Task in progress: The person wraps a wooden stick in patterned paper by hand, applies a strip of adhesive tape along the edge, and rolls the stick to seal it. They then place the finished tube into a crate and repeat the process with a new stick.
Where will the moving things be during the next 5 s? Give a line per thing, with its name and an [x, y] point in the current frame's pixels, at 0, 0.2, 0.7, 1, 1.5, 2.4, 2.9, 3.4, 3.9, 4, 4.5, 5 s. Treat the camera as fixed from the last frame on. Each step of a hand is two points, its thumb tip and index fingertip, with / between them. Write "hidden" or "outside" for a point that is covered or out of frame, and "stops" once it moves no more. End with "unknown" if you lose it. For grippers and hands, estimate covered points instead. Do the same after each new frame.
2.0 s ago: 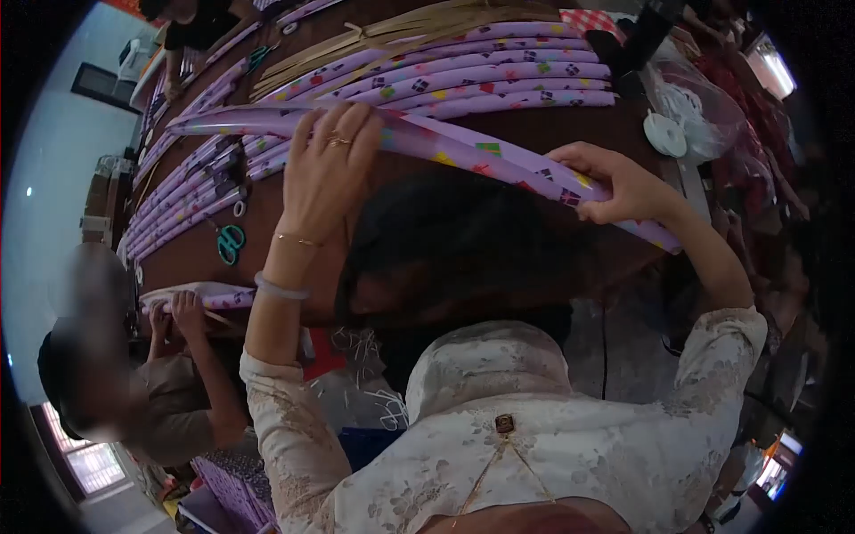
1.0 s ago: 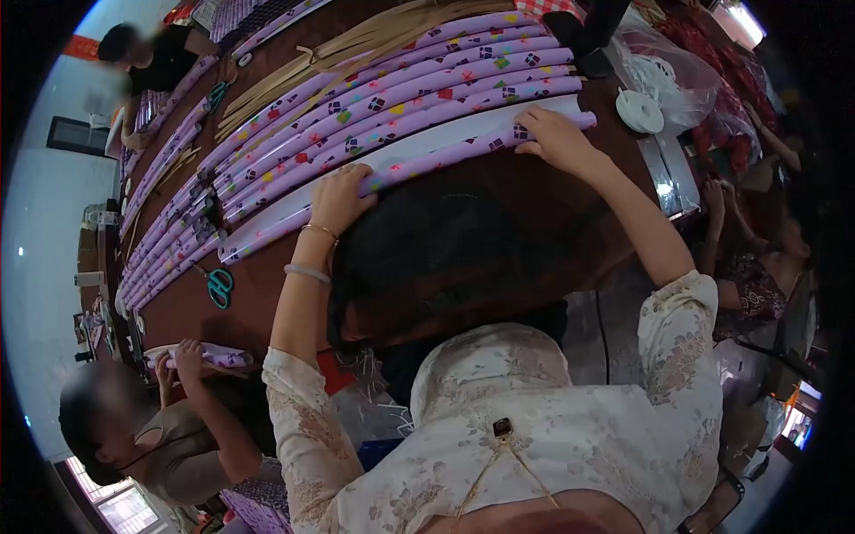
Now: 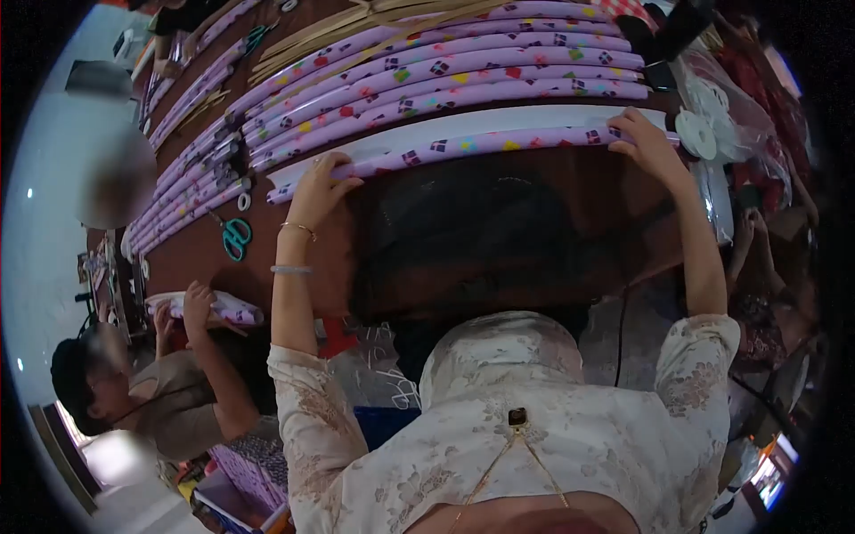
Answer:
purple patterned paper tube: [468, 143] [434, 156] [395, 174] [395, 176] [486, 145] [435, 157] [356, 185] [264, 243] [264, 243] [264, 243] [264, 243] [267, 210]
large white tape roll: [695, 133] [695, 133] [695, 133] [695, 133] [695, 133] [655, 107] [383, 144] [374, 155] [364, 165] [354, 167] [339, 173] [336, 170]
left hand: [358, 182]/[346, 161] [356, 188]/[346, 168] [356, 193]/[347, 175] [356, 191]/[347, 179] [355, 192]/[349, 171] [352, 193]/[345, 176] [352, 197]/[343, 180] [343, 168]/[343, 164] [297, 182]/[297, 181] [289, 187]/[287, 187] [271, 199]/[272, 197] [275, 192]/[272, 194]
right hand: [614, 146]/[615, 125] [614, 145]/[613, 124] [616, 148]/[612, 127] [612, 151]/[607, 125] [640, 155]/[641, 141] [680, 119]/[650, 93] [398, 129]/[388, 140] [387, 139]/[386, 148] [381, 176]/[381, 159] [372, 179]/[371, 164] [353, 174]/[355, 167] [352, 173]/[353, 163]

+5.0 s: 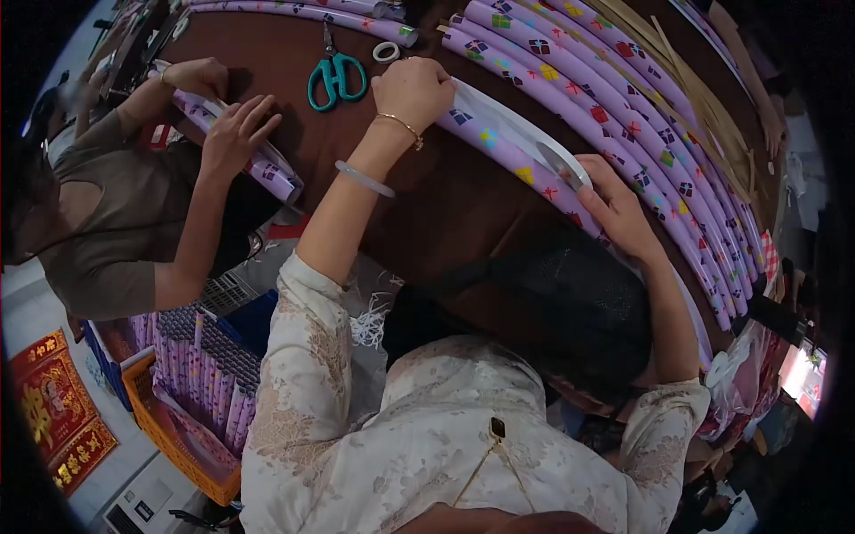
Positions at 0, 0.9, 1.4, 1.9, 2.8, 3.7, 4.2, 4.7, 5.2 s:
purple patterned paper tube: [584, 215] [584, 193] [601, 197] [631, 212] [659, 225] [652, 205] [649, 196] [613, 202] [625, 244]
large white tape roll: [564, 164] [568, 170] [574, 168] [619, 194] [660, 247] [648, 233] [643, 228] hidden hidden
right hand: [579, 192]/[572, 169] [579, 191]/[574, 168] [582, 187]/[576, 169] [608, 194]/[611, 198] [648, 228]/[663, 257] [641, 223]/[656, 244] [643, 223]/[651, 234] [641, 220]/[652, 229] [634, 216]/[648, 223]

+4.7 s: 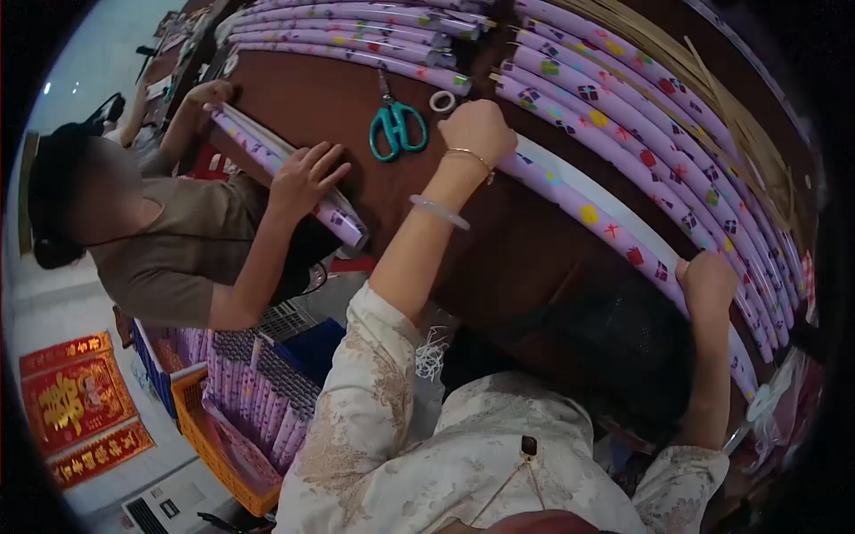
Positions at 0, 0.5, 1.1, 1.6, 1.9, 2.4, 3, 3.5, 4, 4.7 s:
purple patterned paper tube: [655, 267] [655, 264] [652, 255] [659, 265] [658, 262] [650, 255] [661, 267] [655, 265] [660, 285] [671, 293]
large white tape roll: hidden hidden hidden hidden hidden hidden hidden [733, 301] [749, 369] [750, 373]
left hand: [500, 134]/[491, 128] [501, 133]/[494, 118] [504, 144]/[472, 120] [607, 174]/[592, 163] [610, 195]/[604, 182] [504, 112]/[502, 102] [664, 243]/[657, 226] [663, 244]/[655, 229] [649, 245]/[644, 226] [650, 242]/[667, 242]
right hand: [688, 262]/[698, 270] [682, 257]/[695, 264] [687, 255]/[690, 260] [688, 251]/[687, 252] [689, 250]/[689, 254] [687, 253]/[687, 254] [682, 258]/[686, 260] [729, 291]/[731, 313] [760, 362]/[751, 377] [745, 373]/[745, 375]

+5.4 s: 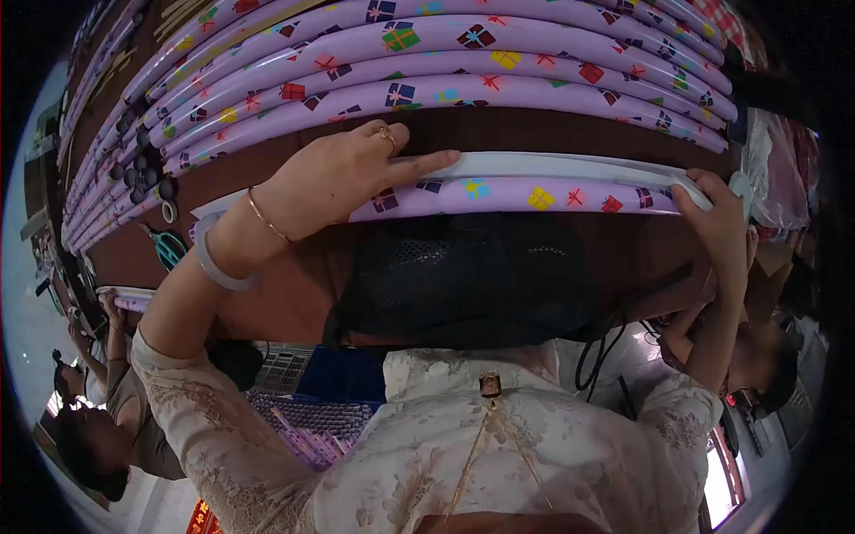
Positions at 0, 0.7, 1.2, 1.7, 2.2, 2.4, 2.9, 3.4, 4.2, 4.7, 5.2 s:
large white tape roll: [693, 191] [691, 193] [694, 194] [706, 193] [705, 187] [705, 187] [703, 186] [699, 184] [685, 175] [688, 175] [691, 171]
left hand: [376, 167]/[454, 154] [386, 169]/[452, 159] [397, 167]/[455, 153] [400, 171]/[452, 155] [402, 172]/[456, 154] [400, 173]/[455, 153] [397, 171]/[454, 156] [433, 178]/[453, 161] [603, 169]/[616, 173] [456, 170]/[481, 168] [369, 171]/[393, 170]
right hand: [680, 189]/[691, 178] [680, 188]/[694, 183] [697, 191]/[711, 198] [704, 198]/[716, 198] [702, 188]/[722, 189] [700, 186]/[720, 188] [695, 182]/[720, 183] [694, 180]/[720, 178] stops

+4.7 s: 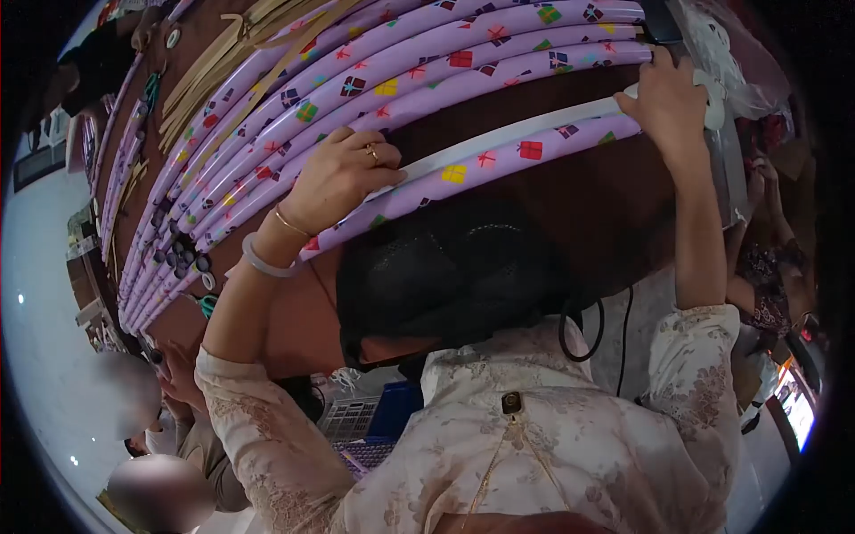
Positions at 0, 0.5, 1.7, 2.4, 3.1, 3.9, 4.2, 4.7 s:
purple patterned paper tube: [393, 200] [400, 199] [387, 203] [405, 193] stops
black smartphone: [661, 23] [661, 23] [661, 23] [661, 23] outside stops
left hand: [379, 185]/[399, 177] [327, 208]/[343, 202] [391, 211]/[373, 189] [388, 221]/[376, 195] stops
right hand: [627, 94]/[649, 84] [626, 97]/[651, 82] [625, 91]/[650, 69] [620, 91]/[663, 88] outside stops

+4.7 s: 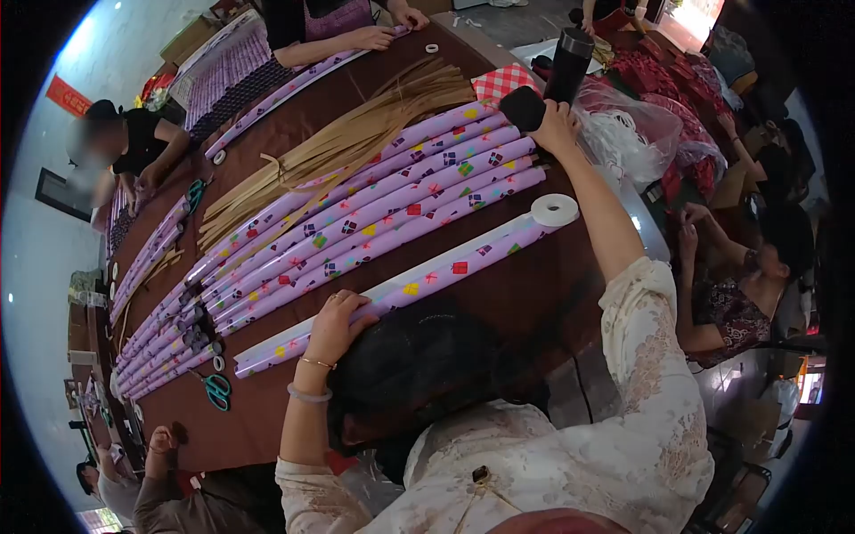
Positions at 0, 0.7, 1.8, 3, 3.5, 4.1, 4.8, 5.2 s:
purple patterned paper tube: [385, 299] [386, 297] [401, 293] [390, 302] [389, 297] stops
large white tape roll: [553, 210] [553, 210] [554, 205] [599, 186] stops
black smartphone: [524, 108] [526, 114] [550, 144] stops
left hand: [374, 318]/[365, 303] [372, 317]/[363, 301] [501, 232]/[517, 222] [493, 240]/[507, 227] [503, 237]/[512, 230] [504, 239]/[529, 228] [492, 240]/[551, 216] [491, 240]/[552, 212]
right hand: [525, 129]/[547, 102] [525, 134]/[543, 111] [557, 218]/[559, 199] [602, 202]/[619, 198] [598, 197]/[612, 187] [597, 198]/[609, 181] stops

